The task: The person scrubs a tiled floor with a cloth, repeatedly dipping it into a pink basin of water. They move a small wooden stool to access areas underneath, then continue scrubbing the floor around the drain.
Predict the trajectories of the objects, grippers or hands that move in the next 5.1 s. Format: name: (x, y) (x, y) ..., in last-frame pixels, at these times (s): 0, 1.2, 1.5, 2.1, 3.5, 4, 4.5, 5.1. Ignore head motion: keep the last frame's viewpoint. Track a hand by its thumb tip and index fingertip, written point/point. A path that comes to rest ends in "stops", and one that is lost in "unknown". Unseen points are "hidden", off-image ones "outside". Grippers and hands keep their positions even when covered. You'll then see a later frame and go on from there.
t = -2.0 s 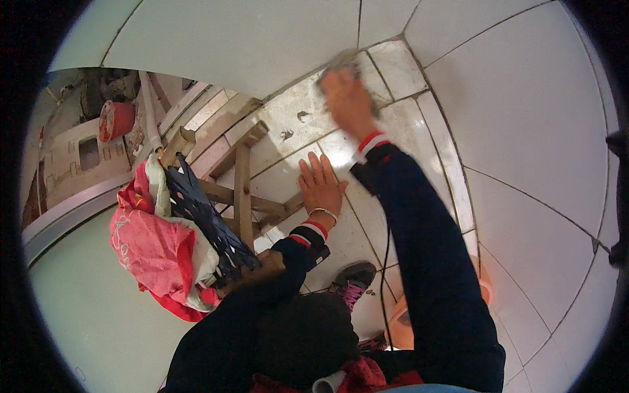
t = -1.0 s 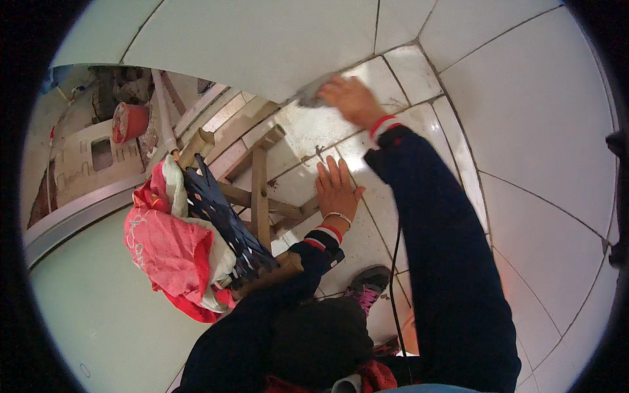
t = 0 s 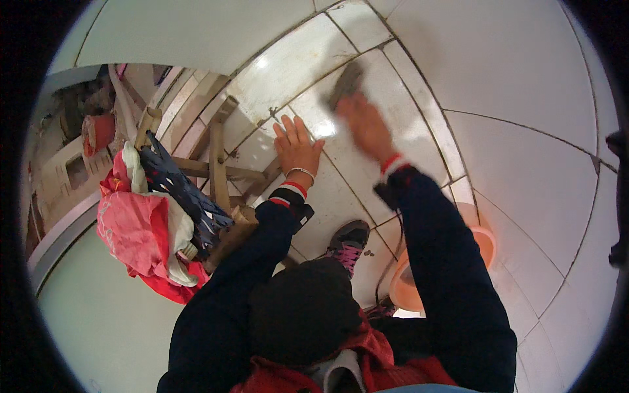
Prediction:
grey cleaning cloth: (347, 84) (322, 45) (250, 88) (348, 40) (298, 173) (360, 108) (393, 123) (403, 117)
blue-strapped wooden stool piled with red clothes: (182, 201) (182, 201) (173, 197) (153, 201) (165, 206) (172, 223) (149, 202) (149, 202)
long wooden stick with grey end: (124, 106) (124, 106) (124, 106) (124, 106) (124, 106) (124, 106) (124, 106) (214, 238)
left hand: (320, 140)/(296, 118) (300, 177)/(296, 153) (300, 175)/(296, 152) (262, 177)/(261, 159) (264, 168)/(260, 157) (266, 160)/(257, 148) (264, 178)/(261, 172) (253, 262)/(240, 245)
right hand: (353, 122)/(343, 106) (342, 75)/(327, 55) (268, 117)/(254, 110) (349, 67)/(340, 45) (328, 187)/(307, 187) (375, 134)/(350, 122) (414, 141)/(390, 130) (414, 141)/(396, 120)

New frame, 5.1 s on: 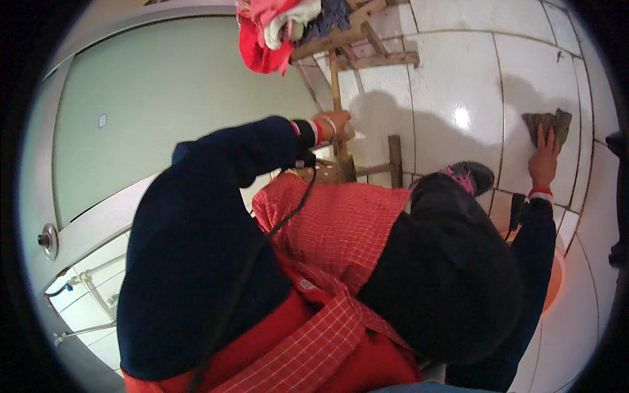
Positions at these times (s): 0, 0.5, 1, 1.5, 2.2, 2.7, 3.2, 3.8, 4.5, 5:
grey cleaning cloth: (547, 127) (543, 120) (542, 121) hidden hidden hidden hidden hidden (532, 287) (530, 284)
blue-strapped wooden stool piled with red clothes: (314, 25) (314, 25) (314, 25) (314, 25) (314, 25) (314, 25) (306, 9) (439, 16) (490, 29) (490, 29)
long wooden stick with grey end: (335, 86) (312, 89) (285, 92) (294, 89) (307, 82) (315, 63) outside outside (322, 10) outside
left hand: (347, 138)/(347, 118) (314, 128)/(311, 107) (285, 118)/(273, 104) (296, 114)/(296, 108) (314, 111)/(308, 105) (324, 75)/(326, 74) (308, 49)/(330, 51) (458, 86)/(469, 85) (353, 81)/(338, 68) outside
right hand: (543, 155)/(541, 124) (535, 150)/(537, 120) (535, 151)/(536, 125) (539, 178)/(535, 164) (536, 205)/(534, 192) (537, 194)/(535, 183) (538, 194)/(540, 181) (543, 234)/(544, 225) (553, 268)/(556, 255) (548, 283)/(554, 270)

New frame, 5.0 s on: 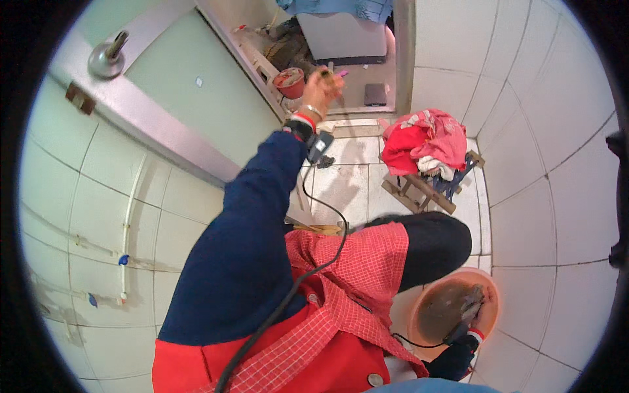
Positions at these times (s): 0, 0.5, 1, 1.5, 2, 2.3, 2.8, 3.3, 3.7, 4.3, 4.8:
grey cleaning cloth: (472, 303) (458, 289) (452, 278) (545, 236) (542, 223) (560, 184) (515, 250) (485, 253) (482, 173) (465, 145) (433, 201)
blue-strapped wooden stool piled with red clothes: (430, 155) (430, 155) (430, 155) (430, 155) (430, 155) (430, 155) (430, 155) (428, 168) (376, 134) (333, 128) (336, 125)
long wooden stick with grey end: (326, 77) (298, 19) (290, 17) (260, 30) (275, 47) (268, 41) stops
left hand: (326, 74)/(330, 72) outside outside (224, 0)/(226, 4) (225, 15)/(223, 19) (285, 14)/(286, 16) (380, 129)/(371, 150) (388, 164)/(397, 178) (330, 131)/(335, 142) (290, 133)/(295, 141) (296, 131)/(300, 138)
right hand: (485, 293)/(485, 286) (468, 284)/(467, 277) (470, 269)/(467, 261) (577, 223)/(566, 227) (572, 208)/(563, 209) (569, 155)/(561, 169) (531, 248)/(525, 233) (498, 253)/(493, 245) (491, 172)/(490, 163) (456, 157)/(460, 150) (440, 211)/(441, 203)

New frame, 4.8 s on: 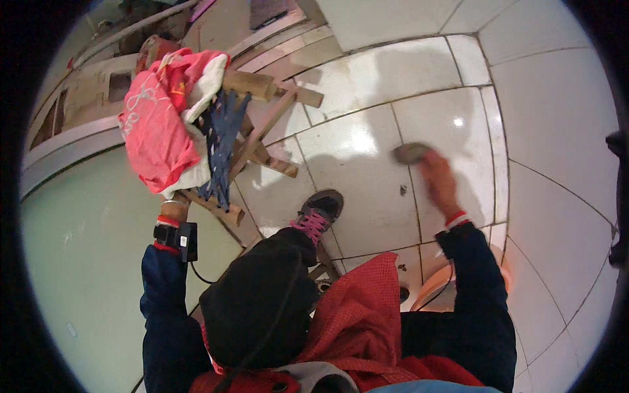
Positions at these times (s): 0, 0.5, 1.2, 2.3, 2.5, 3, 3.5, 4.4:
grey cleaning cloth: (411, 153) (318, 97) (464, 99) (371, 247) (388, 245) (370, 240) (367, 191) (280, 136)
blue-strapped wooden stool piled with red clothes: (201, 128) (204, 126) (206, 131) (263, 154) (298, 199) (399, 245) (469, 181) (469, 181)
left hand: (166, 170)/(180, 165) (169, 173)/(181, 166) (174, 145)/(186, 139) (192, 140)/(222, 126) (232, 139)/(265, 123) (335, 74)/(396, 92) (233, 153)/(261, 151) (205, 122)/(189, 116)
right hand: (424, 167)/(423, 154) (344, 122)/(331, 111) (467, 141)/(462, 119) (383, 269)/(383, 251) (408, 252)/(407, 237) (383, 262)/(380, 247) (379, 208)/(377, 187) (288, 160)/(272, 149)

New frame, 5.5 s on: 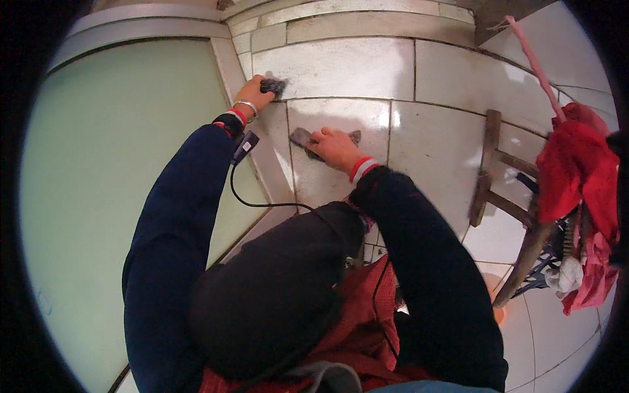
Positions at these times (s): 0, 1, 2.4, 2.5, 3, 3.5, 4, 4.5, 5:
grey cleaning cloth: (311, 141) (322, 120) (439, 159) (429, 182) (452, 169) (366, 185) (380, 143) (357, 169) (392, 228)
dark steel wool scrubber: (273, 87) (260, 59) (287, 52) (282, 50) outside outside outside outside outside
left hand: (273, 94)/(266, 82) (267, 61)/(256, 64) (290, 59)/(274, 52) (285, 59)/(268, 51) outside unknown
right hand: (322, 142)/(317, 138) (343, 118)/(338, 112) (446, 178)/(441, 164) (434, 199)/(430, 188) (458, 186)/(458, 170) (343, 187)/(344, 182) (346, 132)/(347, 127) (368, 170)/(367, 167) (380, 234)/(376, 226)

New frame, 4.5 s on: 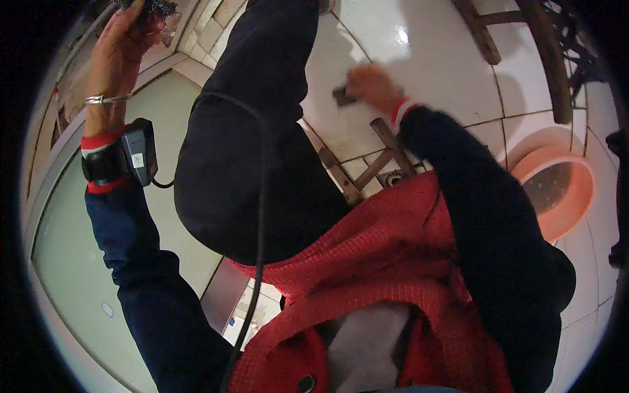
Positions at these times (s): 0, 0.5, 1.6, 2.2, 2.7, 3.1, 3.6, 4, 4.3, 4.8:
grey cleaning cloth: (346, 94) (422, 133) (476, 93) (521, 127) (554, 192) (534, 230) (527, 226) (524, 218) (510, 203) (480, 160)
dark steel wool scrubber: (155, 10) outside (367, 11) (372, 15) stops
frosted glass door with metal frame: (167, 226) (167, 226) (167, 226) (167, 226) (188, 285) (181, 258) (331, 76) stops
wooden stool with tan woven seat: (364, 172) (364, 172) (364, 172) (364, 172) (364, 172) (364, 172) (371, 214) (368, 224) (353, 255) (350, 261)
left hand: (119, 24)/(141, 10) outside (354, 3)/outside (344, 177)/(344, 168) (287, 277)/(284, 269) (306, 271)/(296, 253) (340, 228)/(318, 228) (341, 243)/(336, 239) (339, 276)/(336, 275) (336, 281)/(337, 279)
right hand: (356, 89)/(354, 87) (413, 144)/(405, 138) (492, 97)/(480, 89) (532, 133)/(520, 124) (563, 199)/(554, 186) (543, 235)/(535, 222) (533, 235)/(531, 222) (531, 230)/(526, 215) (521, 216)/(511, 199) (486, 165)/(476, 147)

